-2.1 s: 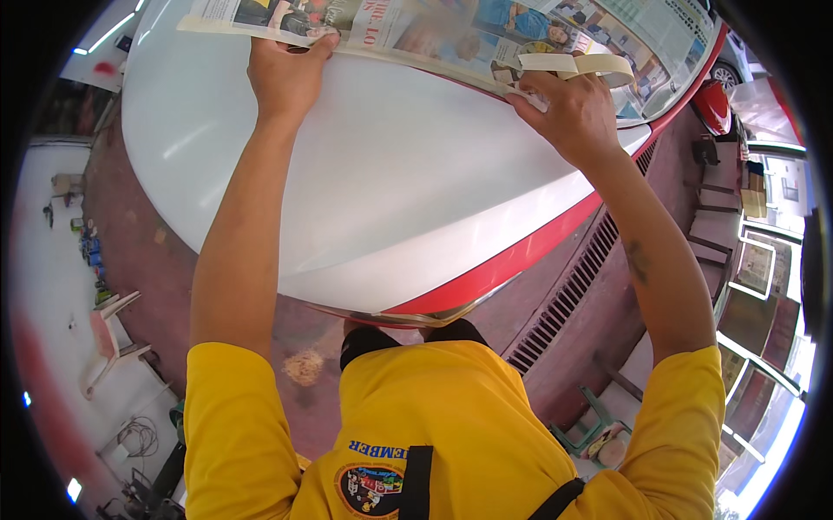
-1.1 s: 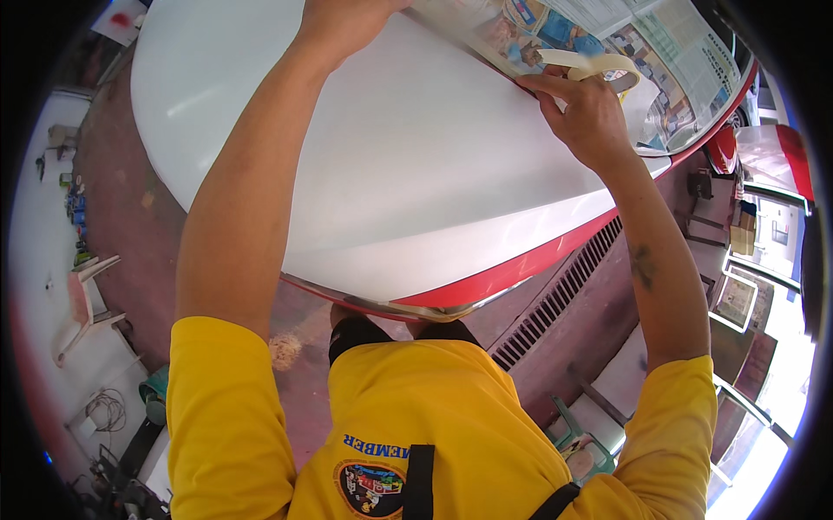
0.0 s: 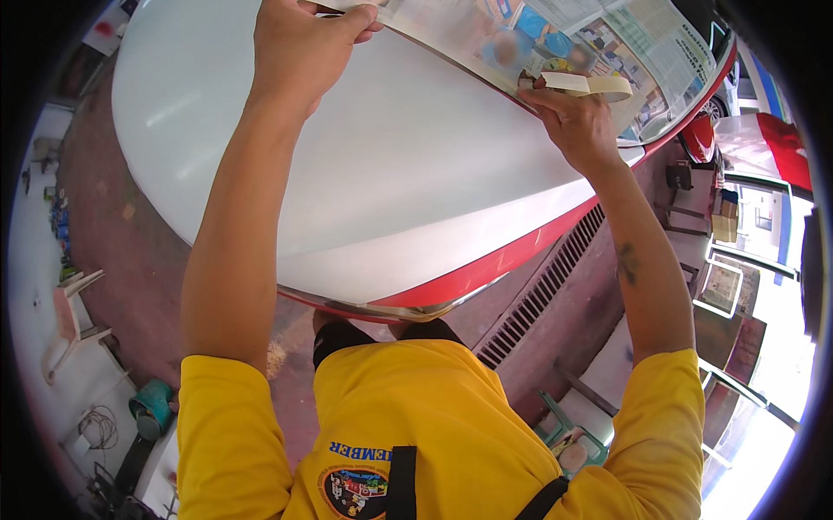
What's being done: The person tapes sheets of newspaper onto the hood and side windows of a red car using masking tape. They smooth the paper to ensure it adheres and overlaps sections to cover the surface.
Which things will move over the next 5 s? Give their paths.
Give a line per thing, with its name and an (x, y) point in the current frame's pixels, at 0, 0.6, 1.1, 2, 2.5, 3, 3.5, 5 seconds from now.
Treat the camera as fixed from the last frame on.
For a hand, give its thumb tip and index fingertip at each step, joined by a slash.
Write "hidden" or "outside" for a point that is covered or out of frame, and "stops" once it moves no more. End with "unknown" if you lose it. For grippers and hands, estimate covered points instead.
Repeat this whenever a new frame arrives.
roll of masking tape: (604, 88) (595, 99) (592, 102) (597, 76) (583, 57) (585, 66) (586, 76) (577, 59)
folded newspaper strip with taped edge: (495, 36) (501, 32) (481, 37) (475, 34) (473, 26) (473, 29) (485, 32) (471, 26)
left hand: (367, 7)/outside outside (356, 24)/(331, 1) (360, 16)/outside (358, 21)/outside (361, 18)/outside outside (371, 14)/outside
right hand: (539, 101)/(523, 92) (541, 105)/(521, 94) (546, 108)/(520, 95) (518, 96)/(522, 90) (516, 93)/(524, 90) (525, 98)/(530, 95) (517, 101)/(516, 94) (500, 85)/(508, 79)

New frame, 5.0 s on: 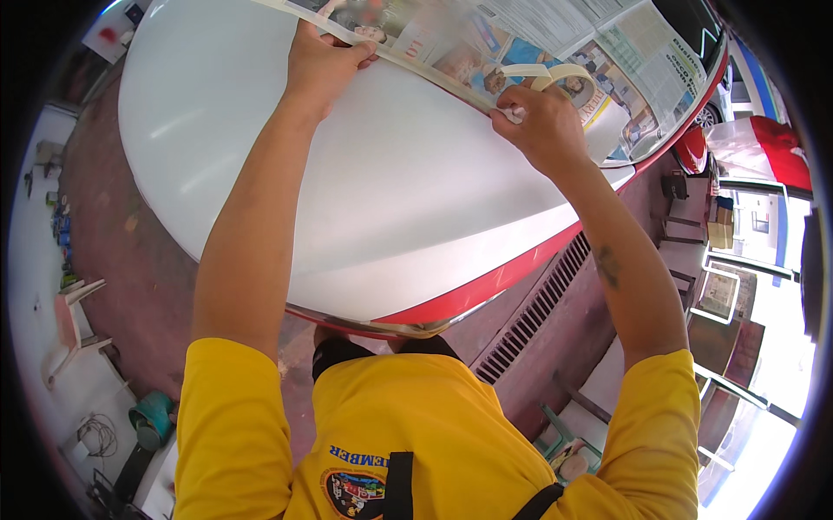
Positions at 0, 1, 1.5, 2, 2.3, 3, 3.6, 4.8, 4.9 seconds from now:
roll of masking tape: (566, 84) (537, 70) (524, 60) (502, 45) (514, 58) (506, 66) (529, 82) (487, 36) (493, 43)
folded newspaper strip with taped edge: (466, 55) (478, 43) (467, 38) (458, 30) (463, 32) (448, 45) (466, 48) (465, 34) (469, 34)
left hand: (371, 44)/(348, 17) (374, 27)/outside (376, 41)/(343, 11) (376, 41)/(339, 14) (379, 42)/(344, 12) (355, 36)/(335, 8) (374, 33)/(364, 3) (365, 37)/(362, 16) (363, 35)/(360, 14)
right hand: (494, 112)/(501, 106) (461, 94)/(467, 87) (452, 86)/(462, 79) (448, 85)/(447, 77) (461, 94)/(460, 87) (432, 84)/(437, 74) (447, 88)/(461, 82) (426, 73)/(429, 72) (434, 79)/(435, 76)

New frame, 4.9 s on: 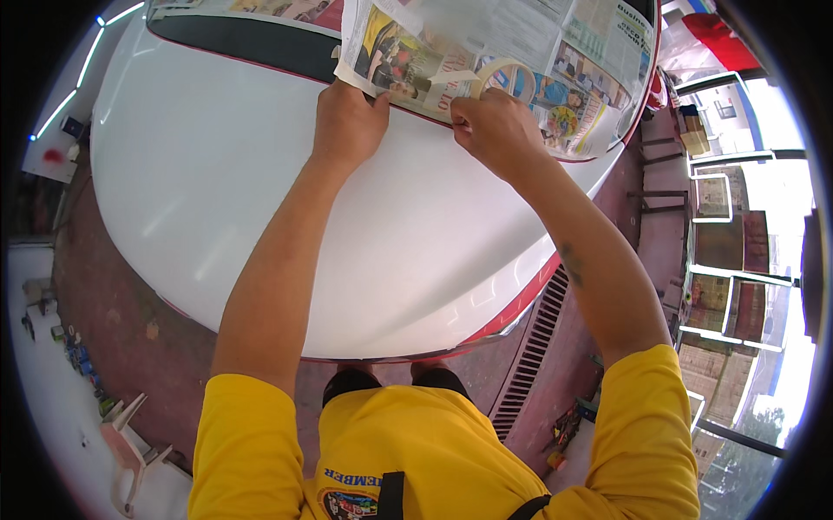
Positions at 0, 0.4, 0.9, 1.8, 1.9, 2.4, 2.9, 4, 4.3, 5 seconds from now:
roll of masking tape: (505, 82) (515, 91) (510, 88) (490, 78) (490, 80) (490, 77) (478, 71) (469, 68) (441, 53) (481, 77)
left hand: (384, 95)/(375, 74) (383, 94)/(370, 77) (369, 94)/(357, 52) (367, 84)/(339, 56) (351, 79)/(317, 41) (347, 81)/(319, 46) (347, 79)/(318, 43) (348, 82)/(318, 44) (348, 80)/(319, 43) (346, 82)/(311, 43)
right hand: (463, 125)/(463, 122) (461, 126)/(460, 121) (455, 121)/(460, 119) (441, 117)/(442, 116) (441, 116)/(442, 115) (440, 112)/(441, 113) (426, 110)/(432, 112) (420, 107)/(424, 108) (396, 98)/(399, 96) (436, 114)/(436, 114)

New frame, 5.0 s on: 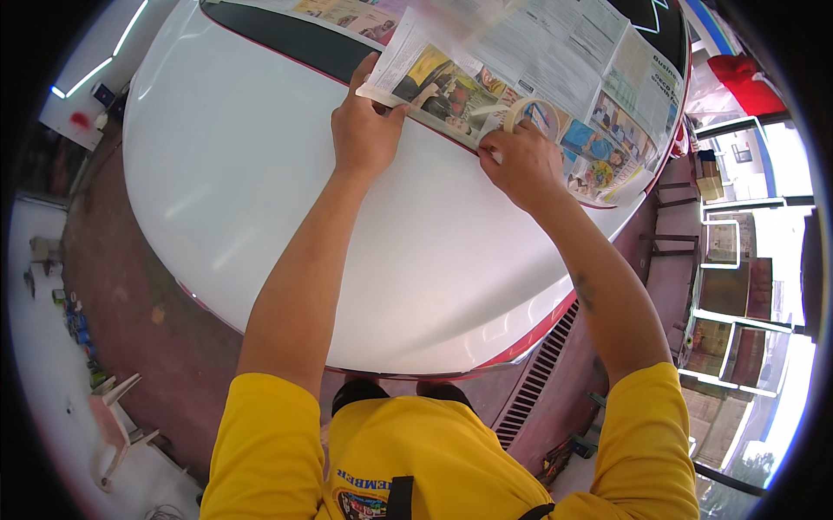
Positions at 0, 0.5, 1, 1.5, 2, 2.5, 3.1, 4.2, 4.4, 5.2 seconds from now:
roll of masking tape: (532, 122) (525, 117) (522, 116) (495, 95) (509, 109) (500, 104) (564, 148) (569, 230) (522, 137) (499, 112)
folded newspaper strip with taped edge: (531, 123) (526, 124) (524, 123) (527, 122) (528, 122) (526, 120) (535, 130) (519, 131) (523, 128) (508, 122)
left hand: (407, 106)/(379, 61) (401, 96)/(388, 72) (403, 96)/(387, 75) (398, 95)/(386, 73) (400, 98)/(385, 65) (401, 99)/(385, 65) (401, 98)/(386, 63) (356, 82)/(340, 86) (363, 80)/(353, 80) (365, 79)/(355, 78)
right hand: (487, 151)/(487, 150) (482, 149)/(477, 145) (477, 146)/(473, 144) (451, 128)/(454, 128) (466, 137)/(467, 139) (458, 136)/(461, 136) (531, 174)/(529, 172) (500, 225)/(507, 213) (451, 139)/(457, 130) (436, 124)/(444, 122)

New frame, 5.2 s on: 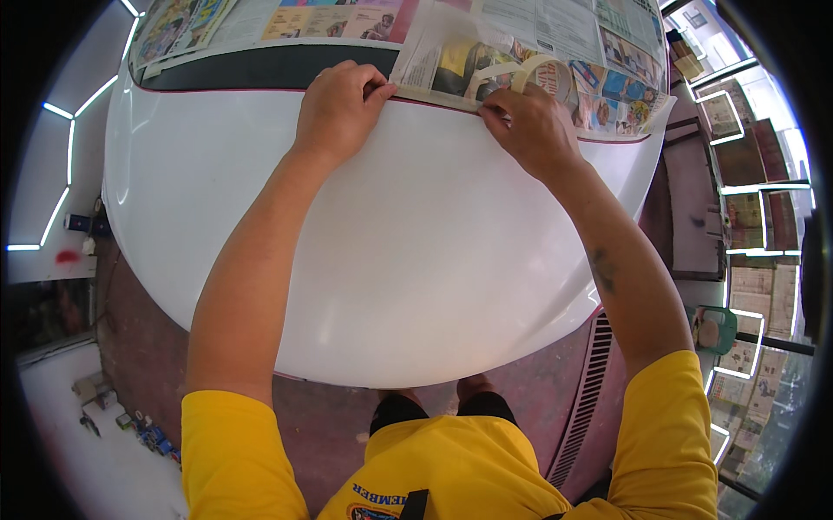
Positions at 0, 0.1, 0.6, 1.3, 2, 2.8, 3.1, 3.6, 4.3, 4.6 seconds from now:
roll of masking tape: (544, 82) (538, 78) (505, 59) (538, 77) (506, 61) (514, 66) (493, 57) (485, 57) (472, 52) (418, 38)
left hand: (389, 86)/(375, 89) (388, 87)/(374, 90) (388, 90)/(373, 90) (387, 89)/(371, 90) (388, 92)/(374, 92) (385, 93)/(373, 91) (384, 92)/(374, 90) (379, 94)/(373, 91) (347, 96)/(339, 84) (272, 344)/(254, 337)
right hand: (486, 110)/(490, 106) (483, 110)/(489, 107) (468, 103)/(472, 106) (482, 109)/(498, 111) (453, 102)/(468, 103) (462, 103)/(472, 100) (441, 101)/(453, 100) (439, 99)/(445, 100) (434, 97)/(439, 98) (393, 92)/(396, 91)

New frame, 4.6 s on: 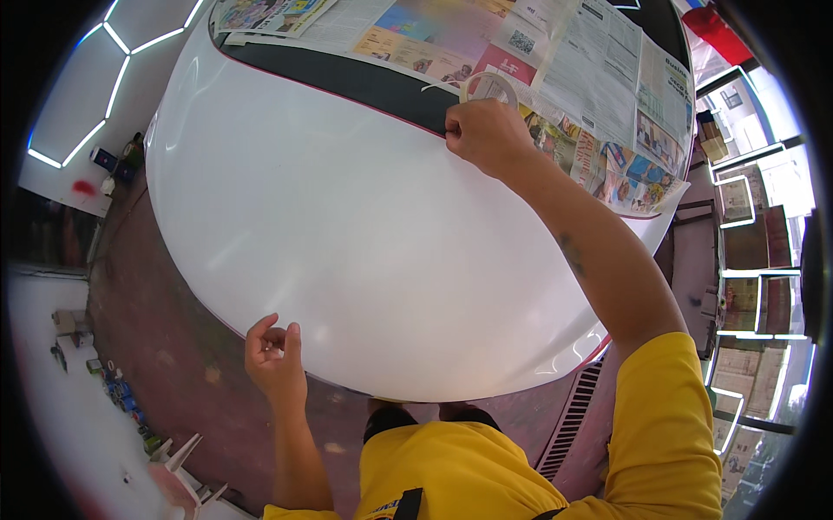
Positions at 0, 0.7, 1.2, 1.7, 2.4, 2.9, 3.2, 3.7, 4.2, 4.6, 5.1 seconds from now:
roll of masking tape: (488, 95) (524, 119) (497, 116) (624, 192) (651, 341) (677, 248) (660, 226) (656, 191) (666, 183) stops
folded newspaper strip with taped edge: (599, 166) (594, 160) (597, 167) (589, 164) (589, 164) (589, 164) (593, 166) (584, 165) (567, 159) (573, 163) (581, 166)
left hand: (293, 329)/(277, 318) (295, 366)/(277, 350) (293, 359)/(276, 343) (311, 365)/(291, 352) (576, 327)/(571, 319) (675, 190)/(673, 175) (655, 191)/(647, 182) (653, 168)/(650, 157) (608, 177)/(592, 142) (626, 180)/(604, 139) (635, 193)/(634, 184)
right hand: (456, 136)/(458, 136) (491, 153)/(492, 153) (478, 152)/(472, 150) (603, 213)/(602, 210) (628, 349)/(631, 339) (653, 246)/(659, 231) (644, 225)/(651, 205) (640, 187)/(638, 189) (642, 181)/(644, 180) (652, 185)/(647, 180) (653, 193)/(651, 181)

